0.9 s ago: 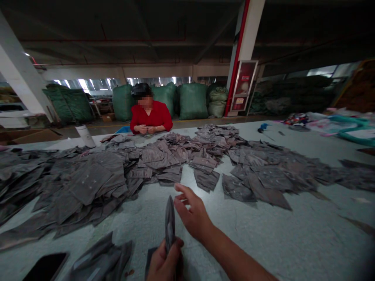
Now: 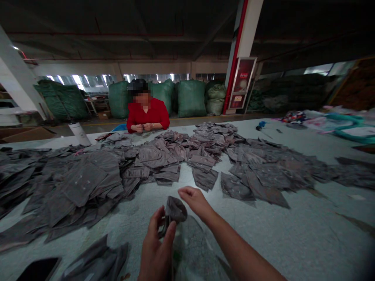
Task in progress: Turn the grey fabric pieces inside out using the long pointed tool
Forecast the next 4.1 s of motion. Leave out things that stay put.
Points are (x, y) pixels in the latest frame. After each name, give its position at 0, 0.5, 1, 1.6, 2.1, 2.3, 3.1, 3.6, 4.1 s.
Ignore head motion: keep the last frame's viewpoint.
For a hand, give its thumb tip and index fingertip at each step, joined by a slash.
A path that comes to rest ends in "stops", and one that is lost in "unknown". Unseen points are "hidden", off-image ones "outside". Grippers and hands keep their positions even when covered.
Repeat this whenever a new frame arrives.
grey fabric piece: (174, 212) (174, 217) (177, 227) (173, 226) (172, 225) (175, 225) (172, 229) (173, 225) (175, 230)
left hand: (173, 220)/(167, 209) (174, 211)/(177, 224) (175, 214)/(175, 227) (172, 203)/(173, 215) (171, 205)/(173, 218) (171, 206)/(173, 218) unknown
right hand: (177, 193)/(176, 197) (177, 193)/(175, 205) (173, 206)/(171, 222) (174, 199)/(173, 211) (173, 201)/(172, 213) (174, 201)/(174, 213) (170, 208)/(172, 217) (174, 199)/(174, 210) (172, 205)/(174, 216)

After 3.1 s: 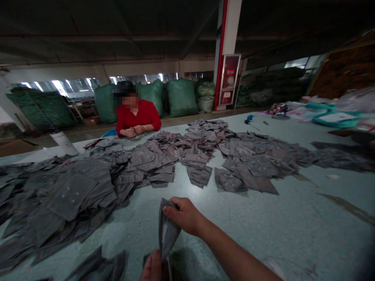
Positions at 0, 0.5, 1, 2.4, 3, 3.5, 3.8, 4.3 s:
grey fabric piece: (167, 229) (168, 226) (170, 231) (164, 241) (167, 241) (168, 240) (168, 241) (163, 243)
right hand: (163, 209)/(167, 218) (168, 200)/(168, 211) (166, 206)/(169, 217) (161, 217)/(166, 226) (165, 213)/(171, 228) (169, 215)/(171, 233) (167, 213)/(169, 227) (161, 214)/(162, 225)

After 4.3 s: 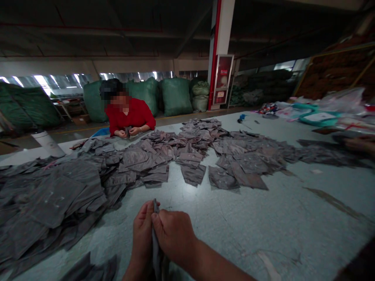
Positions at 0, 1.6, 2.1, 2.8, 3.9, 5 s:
grey fabric piece: (157, 244) (149, 243) (154, 236) (160, 237) stops
right hand: (155, 215)/(157, 226) (160, 223)/(165, 240) (160, 217)/(163, 232) (159, 211)/(164, 228) (158, 211)/(161, 228) (161, 214)/(162, 232)

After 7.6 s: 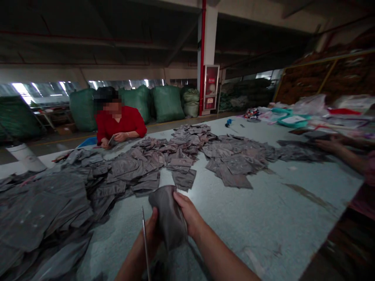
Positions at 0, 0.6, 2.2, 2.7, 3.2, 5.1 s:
grey fabric piece: (169, 215) (167, 220) (159, 218) (156, 212) (147, 209) (138, 212)
right hand: (174, 191)/(169, 196) (176, 194)/(177, 203) (160, 210)/(158, 220) (157, 207)/(157, 211) (153, 197)/(151, 205) (145, 246)/(130, 240)

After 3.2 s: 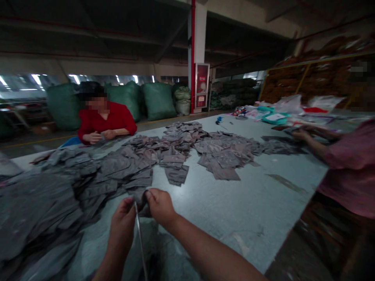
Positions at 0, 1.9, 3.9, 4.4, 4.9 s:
grey fabric piece: (141, 203) (135, 207) (136, 234) (140, 225) (140, 237)
left hand: (139, 204)/(136, 200) (120, 211)/(119, 207) unknown
right hand: (147, 194)/(145, 202) (139, 240)/(125, 235) (145, 232)/(147, 242) (148, 241)/(150, 257) (161, 221)/(163, 235)

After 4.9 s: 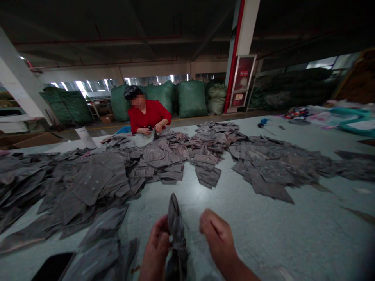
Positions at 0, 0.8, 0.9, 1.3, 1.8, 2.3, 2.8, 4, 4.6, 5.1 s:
grey fabric piece: (176, 226) (177, 214) (180, 215) (175, 215) (178, 209) (180, 205) (179, 218) (179, 211) (183, 221) (185, 224)
left hand: (171, 231)/(171, 224) (185, 220)/(186, 222) (184, 229)/(187, 233) (175, 213)/(178, 215) (182, 213)/(184, 223) (177, 195)/(179, 202) (173, 225)/(173, 241) (182, 205)/(183, 208) (181, 206)/(184, 215) (179, 189)/(178, 204)
right hand: (197, 219)/(198, 234) (181, 199)/(181, 215) (180, 200)/(181, 216) (166, 182)/(171, 191) (179, 199)/(176, 213) (180, 181)/(182, 193) (175, 193)/(176, 202) (185, 203)/(182, 216) (179, 197)/(180, 211) (180, 194)/(179, 208)

